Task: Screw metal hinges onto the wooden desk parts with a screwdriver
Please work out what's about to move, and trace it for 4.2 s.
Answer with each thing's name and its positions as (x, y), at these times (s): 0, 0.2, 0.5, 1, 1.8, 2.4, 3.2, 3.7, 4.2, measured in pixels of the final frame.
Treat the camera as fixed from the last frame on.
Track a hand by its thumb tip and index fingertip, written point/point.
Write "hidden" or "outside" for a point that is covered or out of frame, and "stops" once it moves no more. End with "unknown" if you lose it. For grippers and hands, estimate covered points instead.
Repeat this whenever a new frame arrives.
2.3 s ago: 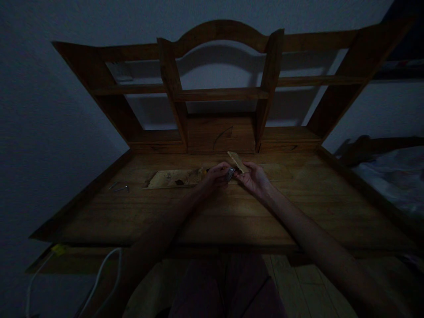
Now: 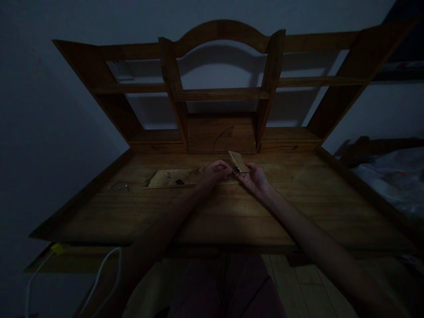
small square wooden piece: (239, 162) (239, 162) (239, 162) (239, 161) (240, 160) (244, 158) (240, 161) (245, 158) (246, 155)
metal hinge: (235, 172) (235, 173) (235, 172) (237, 168) (235, 167) (230, 163) (226, 162) (228, 164) (231, 166)
left hand: (232, 170)/(228, 170) (232, 169)/(229, 168) (233, 169)/(230, 169) (230, 166)/(230, 161) (234, 171)/(233, 170) (232, 168)/(231, 166) (230, 165)/(228, 163) (233, 168)/(231, 168) (234, 171)/(234, 171)

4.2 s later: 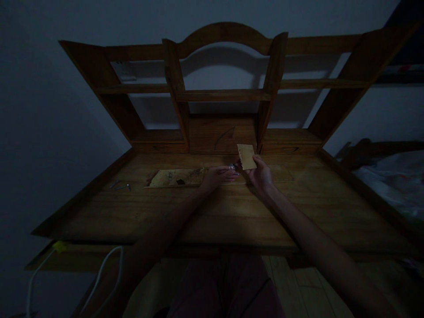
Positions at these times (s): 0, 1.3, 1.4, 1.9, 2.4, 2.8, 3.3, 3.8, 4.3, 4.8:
small square wooden piece: (247, 156) (243, 160) (248, 158) (242, 160) (238, 163) (238, 168) (241, 164) stops
left hand: (236, 171)/(235, 171) (229, 164)/(230, 167) (227, 162)/(229, 166) (226, 161)/(225, 159) (222, 159)/(220, 150) (225, 162)/(223, 155) (227, 164)/(229, 164) (229, 164)/(230, 163) (228, 165)/(230, 164) (225, 162)/(228, 162)
right hand: (253, 157)/(252, 157) (252, 159)/(252, 163) (255, 157)/(254, 161) (248, 160)/(251, 164) (245, 161)/(247, 166) (246, 161)/(246, 165) (250, 159)/(249, 163) stops

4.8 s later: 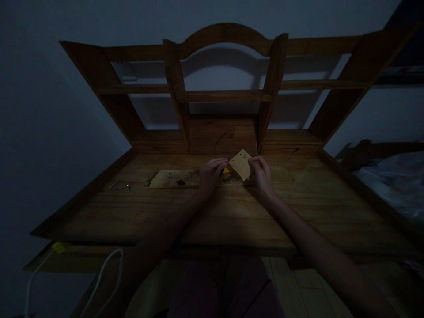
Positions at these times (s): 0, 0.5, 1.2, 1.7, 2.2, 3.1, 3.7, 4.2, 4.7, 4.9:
small square wooden piece: (241, 165) (241, 171) (241, 169) (242, 170) (240, 172) (173, 174) (134, 176) hidden hidden hidden
right hand: (251, 159)/(250, 164) (244, 162)/(246, 166) (242, 161)/(243, 164) (242, 161)/(244, 165) (241, 163)/(243, 168) (241, 162)/(240, 172) (243, 161)/(242, 170) (242, 163)/(242, 170) (238, 174)/(235, 173) (236, 177)/(233, 176)

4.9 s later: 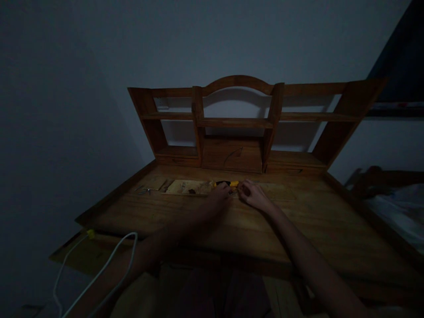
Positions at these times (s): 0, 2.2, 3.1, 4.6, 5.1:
metal hinge: (231, 193) (142, 192) hidden hidden hidden
long wooden plank: (217, 188) (217, 188) (196, 187) (126, 202) (126, 202)
yellow and black screwdriver: (231, 184) (228, 187) (260, 171) (178, 202) (178, 200)
right hand: (241, 191)/(238, 190) (235, 191)/(231, 182) (264, 180)/(264, 171) (183, 198)/(175, 197) unknown

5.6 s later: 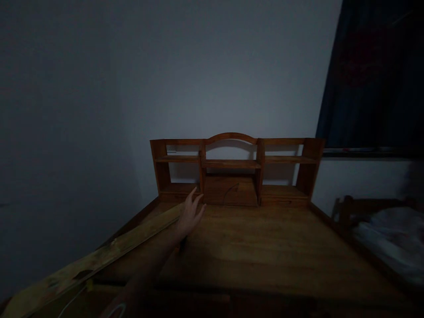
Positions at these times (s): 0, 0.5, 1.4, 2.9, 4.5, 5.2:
long wooden plank: (123, 246) (123, 246) (123, 246) (123, 246) (125, 242) (135, 222)
left hand: (205, 206)/(206, 195) (234, 213)/(241, 208) (234, 220)/(236, 224) (238, 224)/(238, 224) (149, 238)/(143, 224) (162, 220)/(161, 200)

